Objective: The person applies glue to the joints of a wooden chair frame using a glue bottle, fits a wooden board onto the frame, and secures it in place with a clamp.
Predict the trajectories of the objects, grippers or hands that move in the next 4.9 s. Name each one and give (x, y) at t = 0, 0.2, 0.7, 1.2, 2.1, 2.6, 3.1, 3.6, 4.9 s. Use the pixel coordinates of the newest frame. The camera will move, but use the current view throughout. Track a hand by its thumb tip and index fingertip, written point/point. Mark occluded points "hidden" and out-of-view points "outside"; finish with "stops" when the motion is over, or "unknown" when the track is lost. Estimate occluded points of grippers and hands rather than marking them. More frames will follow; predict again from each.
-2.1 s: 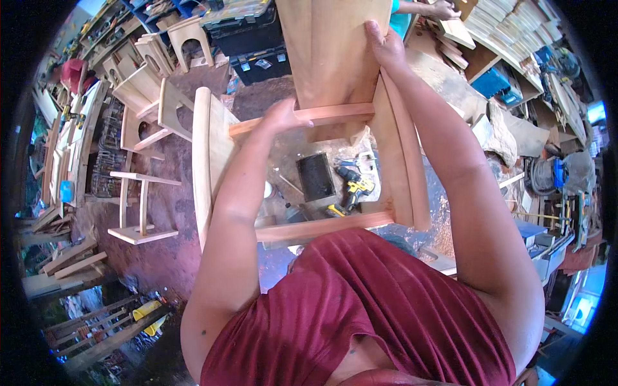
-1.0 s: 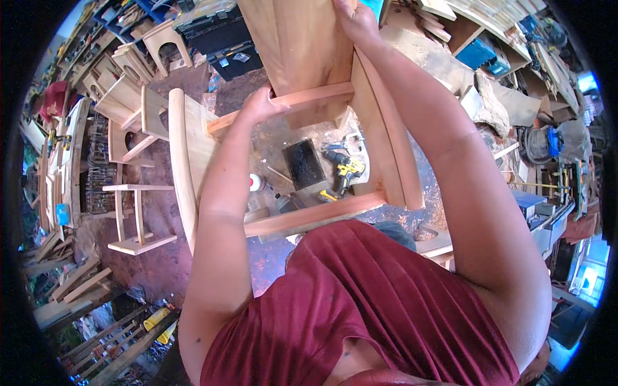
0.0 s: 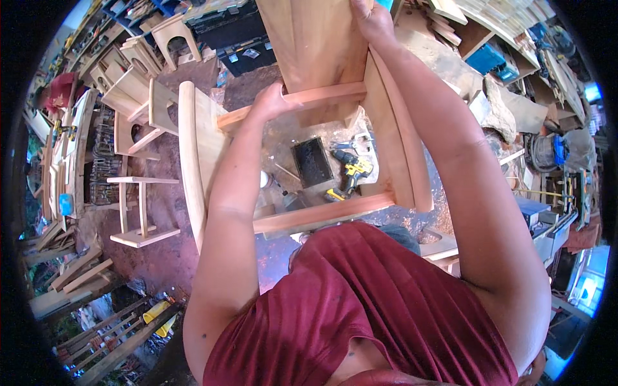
wide wooden board: (317, 41) (316, 42) (315, 42) (319, 43) (311, 34) (312, 31) (308, 37) (312, 39) (90, 238)
left hand: (296, 103)/(287, 86) (298, 102)/(287, 88) (290, 91)/(286, 85) (300, 106)/(289, 86) (294, 106)/(289, 83) (294, 109)/(296, 84) (295, 112)/(294, 87) (296, 108)/(291, 79) (64, 271)/(64, 254)
right hand: outside outside outside outside outside/(353, 2) (344, 5)/(345, 11) (343, 20)/(347, 18) (346, 17)/(350, 13) (51, 163)/(61, 144)

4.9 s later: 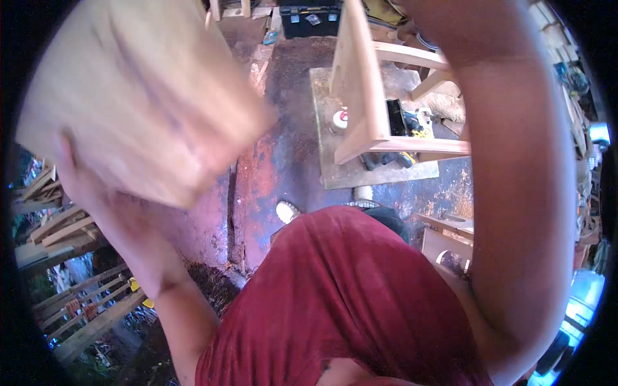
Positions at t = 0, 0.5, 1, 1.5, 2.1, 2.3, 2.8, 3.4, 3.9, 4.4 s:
wide wooden board: (140, 96) (156, 161) (191, 66) (243, 11) (290, 10) (305, 9) (316, 13) (309, 14) (305, 13) (303, 13)
glue bottle with red cap: (341, 120) (350, 125) (286, 75) (352, 50) (446, 34) (445, 27) (455, 32) (463, 38) (462, 40) (460, 42)
left hand: (63, 133)/(72, 117) (158, 196)/(152, 190) (170, 94)/(170, 92) (222, 17)/(227, 17) (268, 6)/(269, 8) (282, 3)/(282, 7) (296, 5)/(298, 7) (289, 7)/(291, 10) (285, 8)/(288, 11) (284, 7)/(286, 10)
right hand: outside (337, 130)/(340, 125) (281, 79)/(289, 77) unknown

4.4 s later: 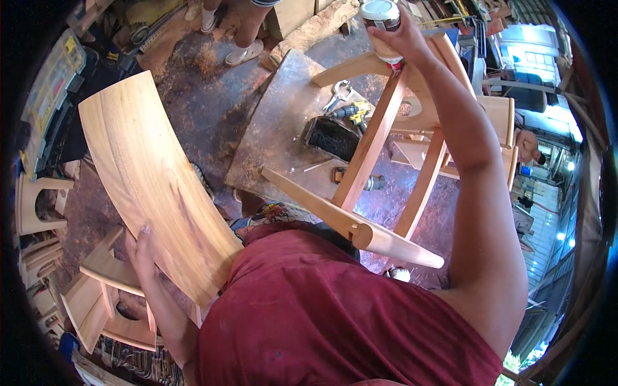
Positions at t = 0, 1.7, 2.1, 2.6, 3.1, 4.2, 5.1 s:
wide wooden board: (154, 188) (154, 186) (156, 183) (155, 182) (154, 183) (155, 179) (158, 176)
glue bottle with red cap: (384, 31) (378, 44) (384, 49) (389, 50) (371, 67) (376, 67) (379, 41)
left hand: (144, 226)/(138, 212) (145, 225)/(140, 211) (145, 222)/(139, 207) (143, 219)/(138, 205) (144, 220)/(138, 206) (144, 214)/(138, 201) (144, 211)/(138, 198)
right hand: (373, 30)/(387, 1) (372, 39)/(384, 9) (374, 46)/(383, 14) (374, 48)/(387, 14) (362, 59)/(370, 31) (368, 66)/(375, 31) (371, 43)/(387, 7)

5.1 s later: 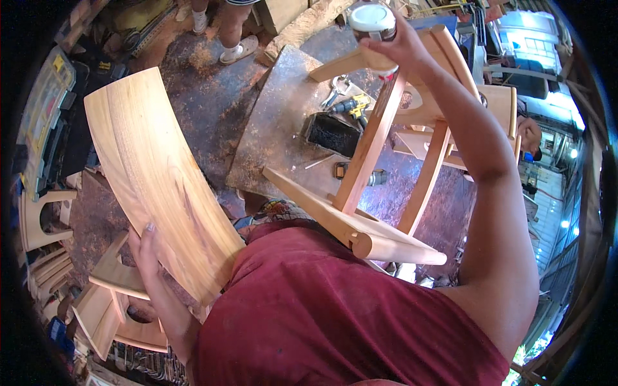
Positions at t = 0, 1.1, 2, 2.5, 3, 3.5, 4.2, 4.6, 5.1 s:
glue bottle with red cap: (375, 37) (377, 21) (386, 36) (367, 64) (373, 62) (388, 44) (384, 46) (395, 38) (374, 58)
right hand: (366, 39)/outside (370, 30)/outside (370, 38)/(380, 1) (357, 61)/(363, 29) (363, 59)/(371, 27) (372, 45)/(381, 12) (372, 49)/(381, 14) (383, 36)/(394, 6) (365, 56)/(372, 19)

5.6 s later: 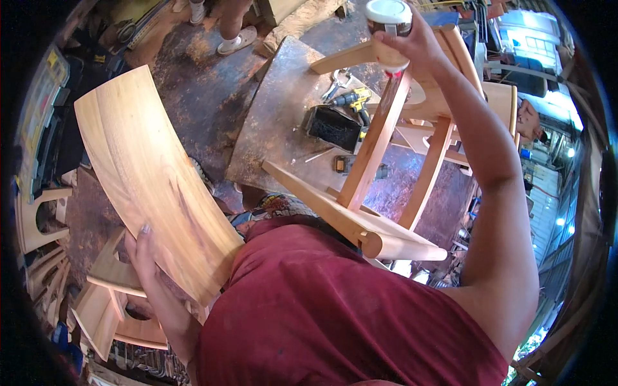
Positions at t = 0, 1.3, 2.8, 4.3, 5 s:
wide wooden board: (153, 185) (149, 187) (106, 227) outside (439, 340)
glue bottle with red cap: (389, 34) (392, 26) (527, 214) (350, 188) (364, 193)
left hand: (143, 226)/(137, 212) (142, 228)/(137, 213) (133, 281)/(116, 266) outside (458, 362)/(456, 363)
right hand: (378, 38)/outside (379, 31)/outside (562, 187)/(546, 132) (326, 175)/(324, 182) (438, 102)/(429, 101)

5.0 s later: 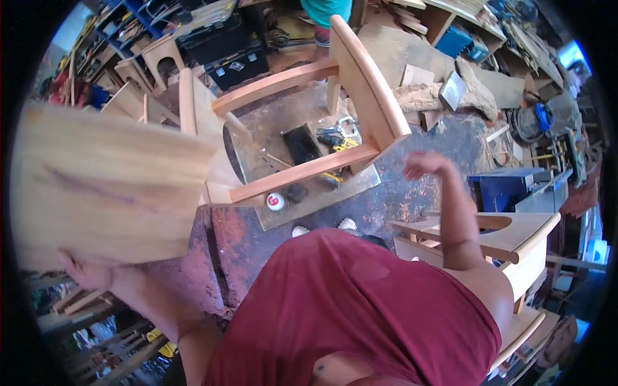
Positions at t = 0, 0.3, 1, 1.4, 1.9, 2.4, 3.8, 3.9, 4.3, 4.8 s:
wide wooden board: (101, 188) (137, 103) outside (289, 16) (293, 15) outside (294, 22) (293, 22) (295, 20) outside
metal locking C-clamp: (343, 127) (343, 127) (343, 127) (343, 127) (343, 127) (351, 132) (298, 124) (298, 123) (294, 126) (299, 142)
left hand: (63, 253)/(64, 224) (88, 158)/(86, 129) outside (299, 104)/(295, 108) (342, 132)/(342, 129) (342, 134)/(342, 129) (292, 144)/(288, 136) (292, 143)/(289, 135) (291, 137)/(285, 136) (301, 157)/(296, 159)
right hand: (405, 156)/(403, 162) outside outside outside outside outside outside outside outside outside

